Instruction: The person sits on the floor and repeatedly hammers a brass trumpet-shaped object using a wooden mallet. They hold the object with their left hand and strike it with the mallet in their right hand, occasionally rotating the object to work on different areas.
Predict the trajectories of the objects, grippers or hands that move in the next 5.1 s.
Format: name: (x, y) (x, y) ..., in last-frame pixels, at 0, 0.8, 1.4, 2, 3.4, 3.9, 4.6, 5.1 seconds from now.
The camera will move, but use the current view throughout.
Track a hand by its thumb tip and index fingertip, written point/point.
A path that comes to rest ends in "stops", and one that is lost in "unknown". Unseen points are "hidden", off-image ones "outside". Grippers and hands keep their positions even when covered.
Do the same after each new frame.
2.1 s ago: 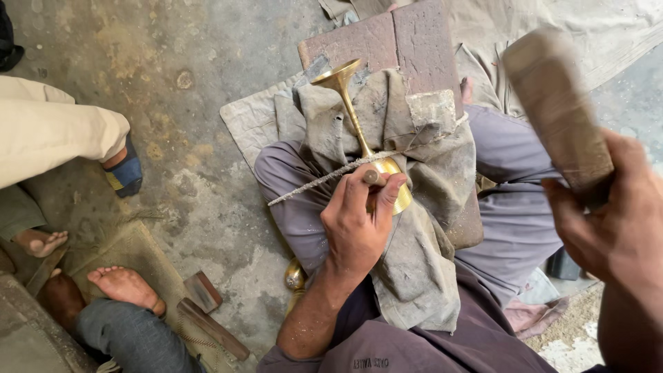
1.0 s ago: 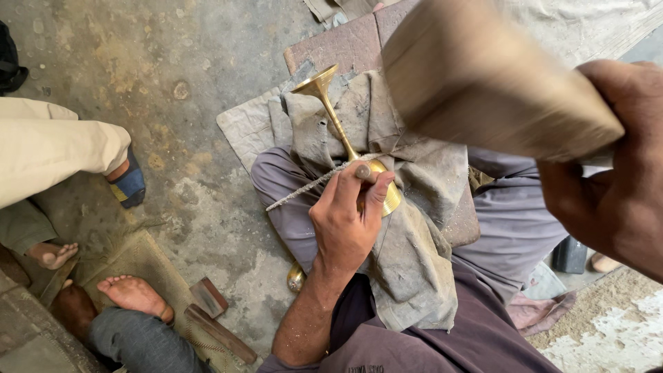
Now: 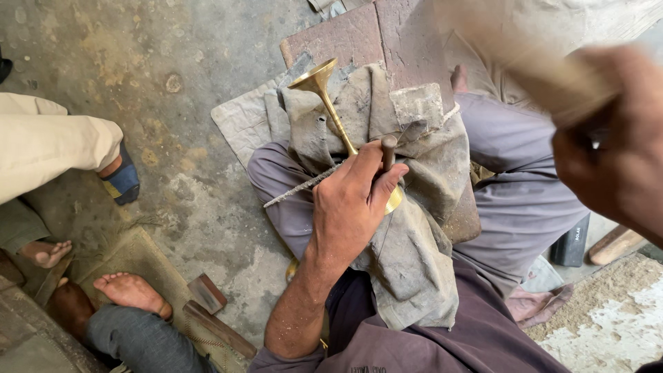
wooden mallet stick: (539, 67) (569, 61) (506, 117) (548, 84) (259, 148) (243, 163) (284, 157) (346, 134)
small engraving chisel: (388, 154) (397, 158) (395, 154) (399, 147) (284, 188) (293, 192) (296, 195) (302, 199)
long-stemmed brass goblet: (351, 150) (347, 149) (344, 149) (339, 152) (317, 174) (322, 183) (322, 191) (333, 204)
left hand: (405, 170)/(386, 152) (409, 174)/(393, 153) (406, 178)/(387, 157) (407, 179)/(384, 161) (298, 183)/(288, 181) (303, 186)/(291, 181) (310, 191)/(301, 187) (322, 195)/(309, 188)
right hand: (566, 116)/(578, 55) (572, 124)/(566, 93) (560, 123)/(560, 88) (568, 149)/(564, 126) (281, 97)/(284, 81) (272, 118)/(257, 91) (361, 115)/(329, 98) (432, 111)/(409, 83)

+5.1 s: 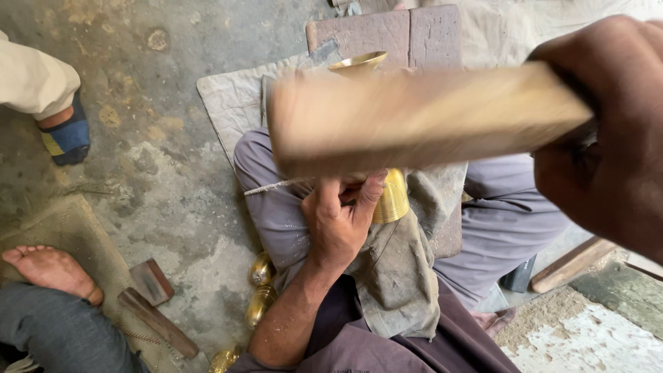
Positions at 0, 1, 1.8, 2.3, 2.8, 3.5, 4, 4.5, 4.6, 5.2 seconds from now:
wooden mallet stick: (435, 119) (496, 120) (544, 124) (614, 98) (510, 142) (510, 145) (550, 142) (409, 150) (392, 154) (522, 174)
small engraving chisel: (354, 181) (390, 162) (389, 178) (409, 168) (422, 171) (431, 172) (442, 159) (314, 171) (312, 174) (441, 130)
long-stemmed brass goblet: (388, 192) (400, 175) (389, 155) (389, 150) (389, 151) (388, 151) (385, 149) (379, 160) (376, 176) (374, 113)
left hand: (381, 180)/(363, 171) (413, 177)/(394, 162) (413, 188)/(394, 170) (426, 181)/(410, 164) (437, 181)/(420, 158) (441, 186)/(428, 159) (445, 191)/(433, 158) (336, 174)/(320, 162) (335, 177)/(320, 165) (440, 162)/(440, 122)
right hand: (542, 112)/(538, 75) (601, 147)/(593, 104) (563, 148)/(584, 104) (615, 154)/(603, 119) (592, 151)/(592, 130) (587, 159)/(588, 136) (577, 177)/(588, 147) (389, 222)/(431, 186) (385, 222)/(421, 184) (487, 228)/(514, 191)

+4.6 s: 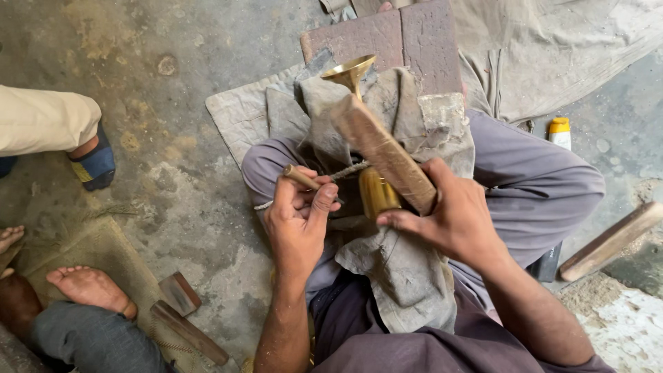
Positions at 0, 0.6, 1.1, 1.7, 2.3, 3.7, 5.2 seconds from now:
wooden mallet stick: (388, 155) (526, 163) (541, 152) (519, 147) (602, 114) (603, 202) (477, 145)
small engraving chisel: (309, 181) (430, 128) (451, 139) (442, 137) (430, 141) (436, 188) (357, 187)
long-stemmed brass goblet: (374, 178) (362, 117) (362, 113) (367, 123) (368, 130) (371, 149) (358, 129)
left hand: (331, 182)/(316, 172) (432, 160)/(428, 119) (436, 164)/(442, 133) (425, 164)/(435, 131) (410, 172)/(421, 137) (407, 192)/(432, 175) (375, 198)/(362, 175)
right hand: (386, 223)/(420, 182) (494, 221)/(520, 181) (550, 200)/(577, 161) (553, 184)/(579, 146) (577, 176)/(578, 140) (566, 208)/(565, 170) (554, 157)/(538, 123)

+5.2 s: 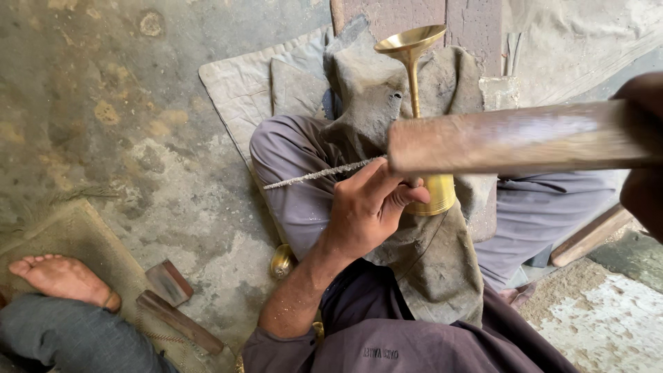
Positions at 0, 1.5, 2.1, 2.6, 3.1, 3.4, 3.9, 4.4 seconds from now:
wooden mallet stick: (523, 139) (497, 123) (473, 151) (615, 110) (582, 130) (662, 113) outside (599, 193)
small engraving chisel: (410, 181) (390, 190) (391, 196) (473, 148) (500, 144) (527, 145) (516, 177) (499, 188)
long-stemmed brass goblet: (416, 116) (423, 144) (432, 145) (451, 126) (458, 129) (456, 135) (454, 140) (443, 141)
left hand: (429, 194)/(418, 168) (408, 205)/(393, 184) (409, 207)/(395, 192) (487, 167)/(472, 127) (505, 169)/(499, 128) (509, 180)/(518, 142) (477, 194)/(515, 169) (464, 196)/(502, 171)
right hand: (609, 156)/(596, 119) (447, 209)/(466, 162) (439, 229)/(474, 180) (578, 180)/(617, 135) (656, 146)/outside (593, 185)/(601, 159) (604, 201)/(626, 179) (601, 207)/(619, 184)

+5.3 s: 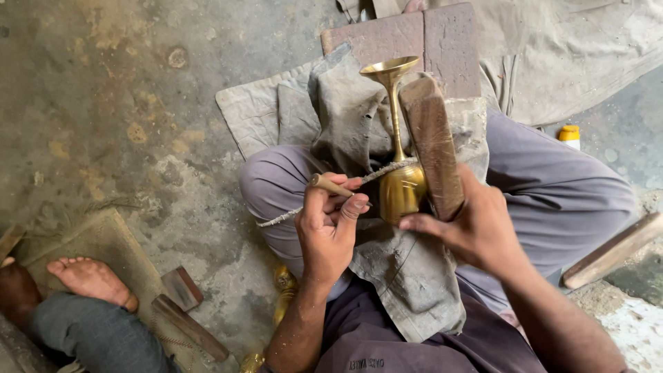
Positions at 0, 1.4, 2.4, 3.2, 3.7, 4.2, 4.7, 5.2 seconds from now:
wooden mallet stick: (433, 148) (448, 86) (458, 172) (514, 175) (533, 114) (519, 122) (524, 145) (620, 140)
small engraving chisel: (337, 189) (377, 171) hidden (394, 205) (388, 170) (407, 165) (410, 178) (421, 188)
long-stemmed brass goblet: (399, 160) (396, 162) (394, 158) (393, 158) (392, 156) (392, 145) (395, 156) (394, 159)
left hand: (361, 197)/(344, 181) (405, 187)/(386, 179) (412, 210)/(396, 206) (416, 201)/(399, 193) (411, 189)/(392, 158) (422, 189)/(408, 153) (421, 200)/(415, 164) (417, 207)/(419, 176)
right hand: (408, 227)/(433, 174) (536, 99)/(532, 54) (556, 146)/(537, 105) (585, 192)/(591, 157) (577, 145)/(577, 116) (595, 141)/(583, 116) (593, 158)/(579, 126) (577, 189)/(574, 161)

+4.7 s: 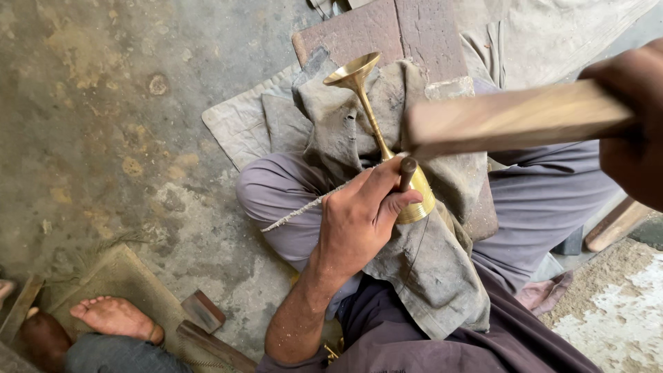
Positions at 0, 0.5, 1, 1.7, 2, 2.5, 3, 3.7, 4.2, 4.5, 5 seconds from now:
wooden mallet stick: (523, 118) (626, 96) (540, 206) (576, 88) (509, 101) (449, 117) (433, 169) (503, 163) (420, 134) (475, 121) (637, 163)
small engraving chisel: (406, 174) (419, 182) (429, 209) (386, 173) (399, 178) (373, 187) hidden hidden (367, 199) (391, 168) (461, 188)
long-stemmed brass goblet: (386, 153) (386, 157) (387, 155) (382, 152) (393, 168) (392, 176) (383, 153) (383, 150) (389, 188) (364, 153) (374, 153)
left hand: (421, 195)/(408, 159) (418, 203)/(414, 171) (418, 217)/(430, 192) (406, 192)/(387, 162) (416, 193)/(401, 164) (401, 197)/(383, 185) (398, 207)/(381, 198) (390, 200)/(360, 190) (394, 201)/(375, 192) (405, 180)/(394, 152) (434, 195)/(465, 175)
right hand: (599, 121)/(579, 88) (587, 155)/(579, 126) (588, 187)/(582, 163) (626, 130)/(632, 81) (609, 91)/(578, 63) (570, 103)/(541, 74) (536, 133)/(514, 113) (594, 151)/(577, 114) (532, 112)/(489, 80) (524, 118)/(522, 87) (557, 195)/(573, 185)

